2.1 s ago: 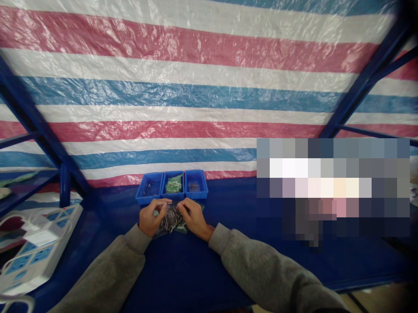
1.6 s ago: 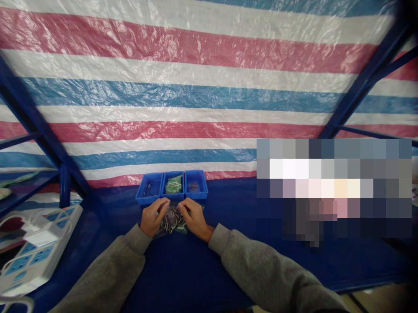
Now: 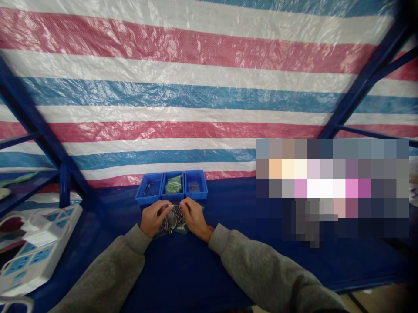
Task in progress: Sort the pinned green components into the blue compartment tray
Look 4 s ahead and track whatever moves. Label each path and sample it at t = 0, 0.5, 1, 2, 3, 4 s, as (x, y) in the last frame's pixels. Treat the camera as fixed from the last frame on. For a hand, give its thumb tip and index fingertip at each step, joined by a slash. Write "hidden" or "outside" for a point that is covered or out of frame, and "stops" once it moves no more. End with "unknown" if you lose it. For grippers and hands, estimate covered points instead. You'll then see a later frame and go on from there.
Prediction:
small pinned component: (174, 205) (175, 206) (174, 206) (174, 207) (155, 193) hidden
left hand: (171, 208)/(171, 207) (171, 209)/(170, 213) (170, 208)/(168, 215) (171, 209)/(171, 212) (155, 196)/(157, 194) (164, 201)/(166, 199)
right hand: (183, 204)/(180, 209) (182, 204)/(182, 214) (181, 205)/(180, 213) (182, 205)/(181, 214) (182, 205)/(178, 212) (175, 213)/(176, 209)

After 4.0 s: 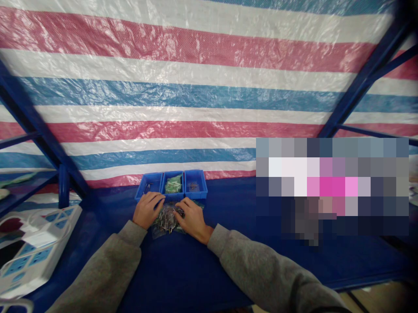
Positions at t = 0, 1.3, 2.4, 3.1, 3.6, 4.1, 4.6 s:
left hand: (163, 201)/(166, 198) (169, 206)/(171, 207) (168, 205)/(171, 203) (168, 205)/(170, 202) (166, 203)/(169, 199) (170, 208)/(172, 208) (171, 208)/(172, 206)
right hand: (175, 213)/(175, 209) (176, 215)/(177, 213) (179, 205)/(178, 206) (184, 202)/(180, 196) (179, 205)/(177, 209) (180, 204)/(177, 212) (181, 204)/(178, 206)

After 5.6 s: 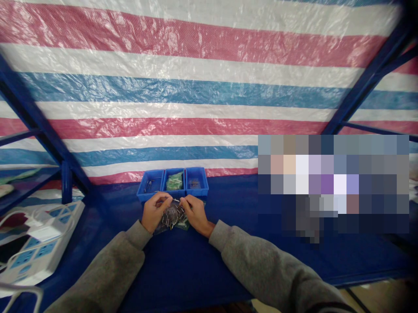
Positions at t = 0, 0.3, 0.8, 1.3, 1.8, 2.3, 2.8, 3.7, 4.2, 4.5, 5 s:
left hand: (171, 199)/(171, 200) (167, 195)/(164, 196) (171, 200)/(173, 200) (175, 204)/(175, 204) (179, 229)/(177, 216) (179, 225)/(175, 220) (174, 218)/(178, 203) (172, 225)/(175, 203) (172, 223)/(174, 202) (171, 220)/(175, 203) (169, 211)/(174, 197)
right hand: (183, 200)/(180, 208) (185, 199)/(181, 206) (186, 199)/(181, 203) (185, 199)/(181, 202) (184, 201)/(181, 204) (184, 201)/(181, 204) (185, 199)/(182, 201) (179, 223)/(181, 202) (179, 222)/(182, 200) (179, 222)/(180, 201) (182, 213)/(181, 204)

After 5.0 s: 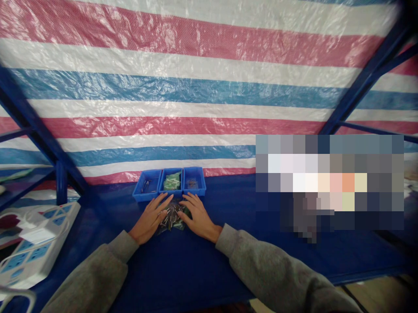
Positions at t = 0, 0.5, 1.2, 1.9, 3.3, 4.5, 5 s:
left hand: (167, 212)/(172, 197) (169, 192)/(176, 192) (171, 200)/(171, 204) (179, 216)/(176, 216) (173, 204)/(173, 203) (166, 199)/(169, 196) (169, 200)/(171, 197)
right hand: (180, 213)/(179, 204) (188, 195)/(183, 196) (190, 196)/(184, 197) (189, 196)/(184, 197) (188, 196)/(184, 198) (179, 206)/(175, 206) (177, 208)/(173, 207)

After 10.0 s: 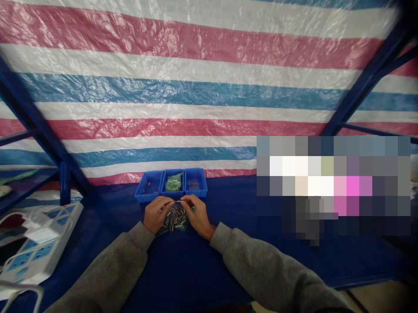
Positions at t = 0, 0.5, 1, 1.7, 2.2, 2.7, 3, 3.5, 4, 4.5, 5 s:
right hand: (183, 203)/(181, 202) (183, 203)/(181, 207) (184, 203)/(181, 207) (181, 206)/(181, 212) (182, 205)/(181, 213) (184, 202)/(181, 210) (186, 201)/(182, 209) (180, 206)/(178, 206) (183, 203)/(181, 206) stops

